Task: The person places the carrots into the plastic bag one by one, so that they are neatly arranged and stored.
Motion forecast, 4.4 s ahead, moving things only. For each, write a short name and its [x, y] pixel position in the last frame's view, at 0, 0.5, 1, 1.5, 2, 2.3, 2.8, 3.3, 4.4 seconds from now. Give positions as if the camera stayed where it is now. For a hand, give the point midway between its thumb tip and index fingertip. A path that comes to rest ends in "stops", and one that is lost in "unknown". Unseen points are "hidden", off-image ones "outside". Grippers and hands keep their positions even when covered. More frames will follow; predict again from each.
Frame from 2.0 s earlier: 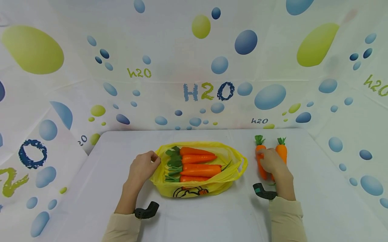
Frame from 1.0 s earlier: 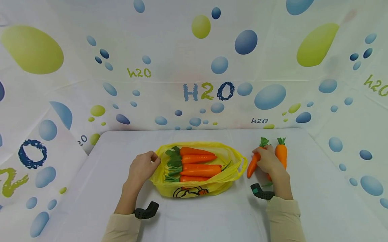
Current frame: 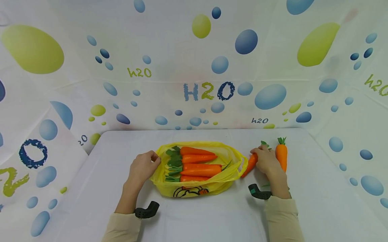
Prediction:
orange carrot with green leaves: [251, 163] [252, 165] [253, 164] [253, 157] [256, 154] [255, 152] [256, 151] [256, 150] [243, 139]
right hand: [250, 158] [249, 159] [251, 160] [250, 157] [253, 153] [252, 152] [254, 150] [256, 149] [244, 139]

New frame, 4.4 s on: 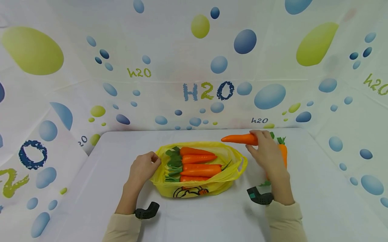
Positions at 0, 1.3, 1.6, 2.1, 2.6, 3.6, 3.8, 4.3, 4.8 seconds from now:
orange carrot with green leaves: [243, 139] [209, 145] [201, 149] [192, 157] [193, 158] [198, 159] stops
right hand: [244, 139] [213, 145] [207, 149] [197, 155] [197, 157] [203, 159] stops

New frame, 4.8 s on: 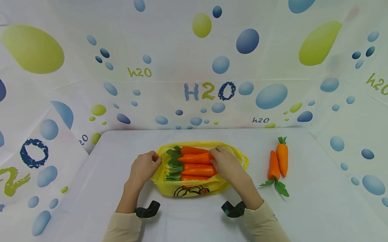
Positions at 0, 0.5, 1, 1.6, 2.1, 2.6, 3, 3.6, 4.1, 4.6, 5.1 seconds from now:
right hand: [205, 158] [213, 151] [221, 145] [231, 142] [240, 139] [246, 138] [249, 139] [246, 140] [243, 141] [246, 140] [257, 141]

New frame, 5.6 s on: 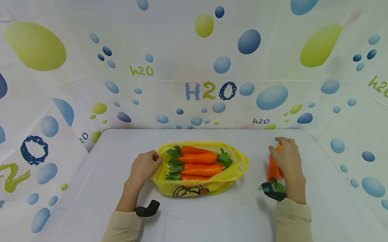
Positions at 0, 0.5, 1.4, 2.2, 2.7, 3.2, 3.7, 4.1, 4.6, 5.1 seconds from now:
light orange carrot with short leaves: [279, 149] [282, 151] [282, 154] [284, 161] [284, 161] [282, 158] [280, 152] [278, 145] [272, 140] [262, 134]
right hand: [268, 144] [273, 148] [274, 158] [276, 161] [277, 157] [279, 151] [281, 143] [282, 141] [275, 140] [266, 137]

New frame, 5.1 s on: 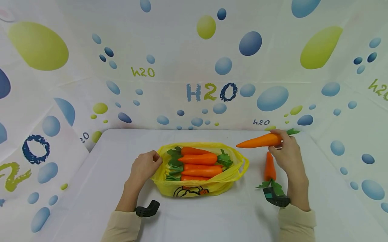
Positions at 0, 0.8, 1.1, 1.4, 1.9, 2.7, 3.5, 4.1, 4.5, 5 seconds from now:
light orange carrot with short leaves: [261, 141] [232, 144] [223, 147] [215, 150] [203, 157] [203, 161] stops
right hand: [266, 139] [236, 144] [227, 147] [220, 150] [208, 154] [208, 160] [207, 162] [209, 161] [216, 154] [220, 153]

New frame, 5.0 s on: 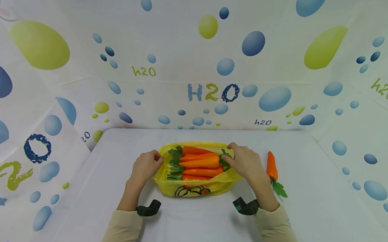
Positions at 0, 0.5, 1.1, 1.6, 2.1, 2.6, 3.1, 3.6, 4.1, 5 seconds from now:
orange carrot with broad leaves: [272, 167] [272, 167] [272, 167] [272, 167] [272, 167] [272, 167] [268, 168] [268, 169] [267, 167] [263, 127]
right hand: [221, 153] [220, 155] [231, 148] [249, 143] [258, 149] [263, 156] [266, 162] [265, 166] [266, 166] [265, 134]

